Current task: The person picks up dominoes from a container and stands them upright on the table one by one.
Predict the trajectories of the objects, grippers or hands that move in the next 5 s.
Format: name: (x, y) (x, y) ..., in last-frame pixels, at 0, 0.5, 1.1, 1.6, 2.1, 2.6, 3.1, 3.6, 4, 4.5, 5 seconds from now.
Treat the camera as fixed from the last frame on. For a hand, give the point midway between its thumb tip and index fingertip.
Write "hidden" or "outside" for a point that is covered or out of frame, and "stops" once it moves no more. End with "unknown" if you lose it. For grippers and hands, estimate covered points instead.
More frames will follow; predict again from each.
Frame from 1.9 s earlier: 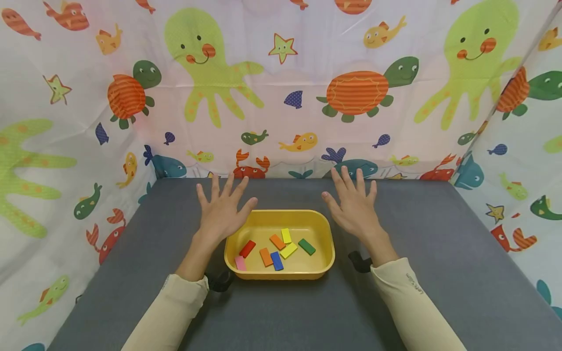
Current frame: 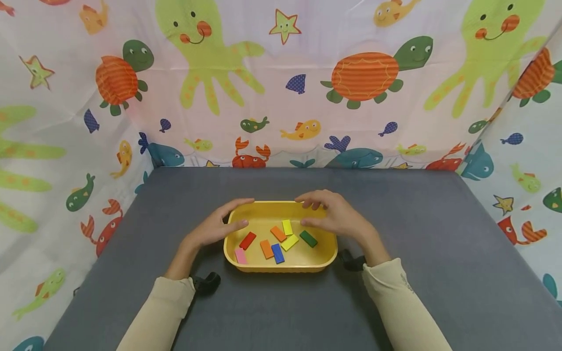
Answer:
orange domino: (278, 233) (278, 233) (278, 233) (278, 233) (278, 233) (276, 231) (268, 230) stops
blue domino: (278, 253) (278, 253) (278, 253) (276, 253) (265, 236) (253, 241) stops
right hand: (301, 213) (295, 238) (288, 249) (279, 257) (277, 247) (282, 234) (275, 235) (284, 221) (269, 220) (267, 230) (268, 227)

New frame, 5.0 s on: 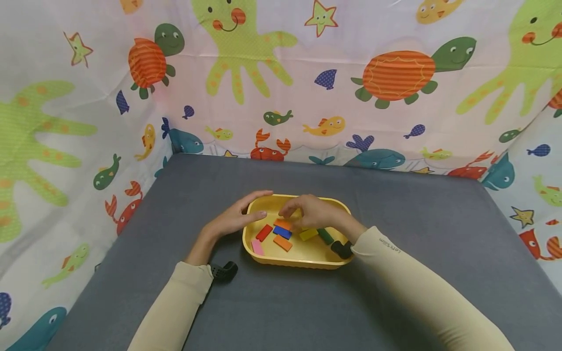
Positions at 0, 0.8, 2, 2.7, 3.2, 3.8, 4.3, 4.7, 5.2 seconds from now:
orange domino: (284, 224) (280, 224) (281, 224) (281, 227) (282, 229) (289, 224) (320, 198) (367, 189) (379, 210)
right hand: (287, 222) (283, 229) (282, 224) (282, 226) (281, 229) (290, 225) (319, 201) (364, 193) (376, 213)

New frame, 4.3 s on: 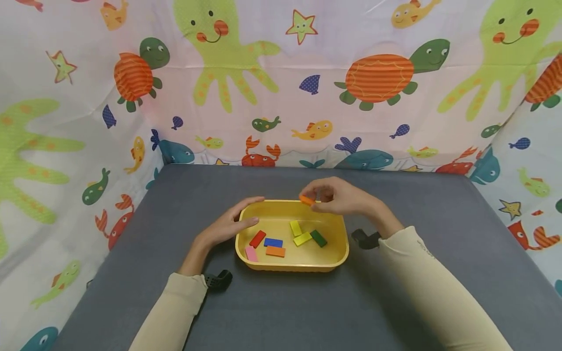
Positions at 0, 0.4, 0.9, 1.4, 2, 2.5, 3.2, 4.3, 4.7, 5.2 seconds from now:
orange domino: (307, 200) (354, 190) (368, 209) (368, 214) stops
green domino: (319, 238) (319, 238) (319, 238) (319, 238) (319, 238) (319, 238) (319, 238) (298, 239) (294, 241) (294, 241)
yellow domino: (302, 239) (302, 239) (302, 239) (302, 239) (302, 239) (302, 239) (302, 239) (287, 243) stops
right hand: (308, 204) (353, 193) (367, 213) (367, 217) (375, 206) (347, 195) (303, 222) (293, 237) (295, 231) (297, 214)

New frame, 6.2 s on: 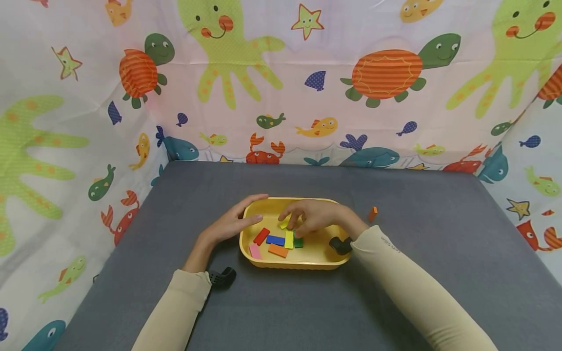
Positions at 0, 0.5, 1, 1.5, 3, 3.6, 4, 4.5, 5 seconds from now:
yellow domino: (284, 222) (286, 222) (279, 228) (278, 229) (278, 232) (282, 230) (293, 218) (331, 191) (385, 185)
right hand: (290, 228) (289, 222) (284, 226) (281, 226) (277, 233) (282, 231) (294, 222) (330, 195) (381, 187)

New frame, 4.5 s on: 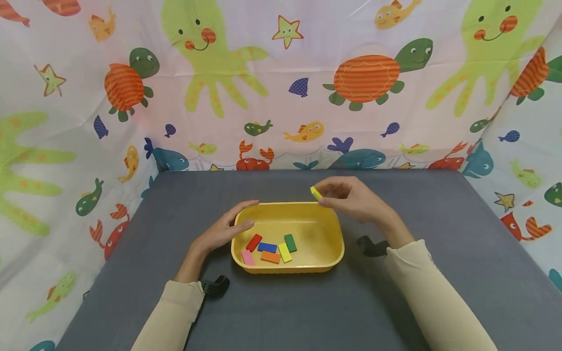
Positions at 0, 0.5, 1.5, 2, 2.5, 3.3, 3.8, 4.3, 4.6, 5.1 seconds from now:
yellow domino: (316, 193) (368, 185) (371, 212) stops
right hand: (318, 197) (367, 187) (371, 215) (371, 216) (371, 216) (374, 205) (346, 189) (291, 214) (278, 231) (272, 252)

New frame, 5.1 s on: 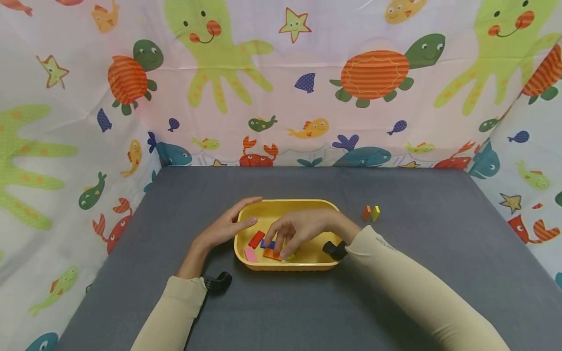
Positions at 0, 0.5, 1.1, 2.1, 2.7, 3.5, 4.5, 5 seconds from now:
green domino: hidden hidden (298, 242) (284, 231) (285, 228) (280, 233) stops
blue domino: (267, 245) (264, 243) (262, 234) stops
orange domino: (271, 254) (269, 250) (268, 241) stops
yellow domino: (289, 256) (289, 244) (288, 230) (277, 223) (273, 221) stops
right hand: (276, 250) (275, 253) (288, 236) (286, 232) (289, 224) (286, 229) (282, 238) (285, 236)

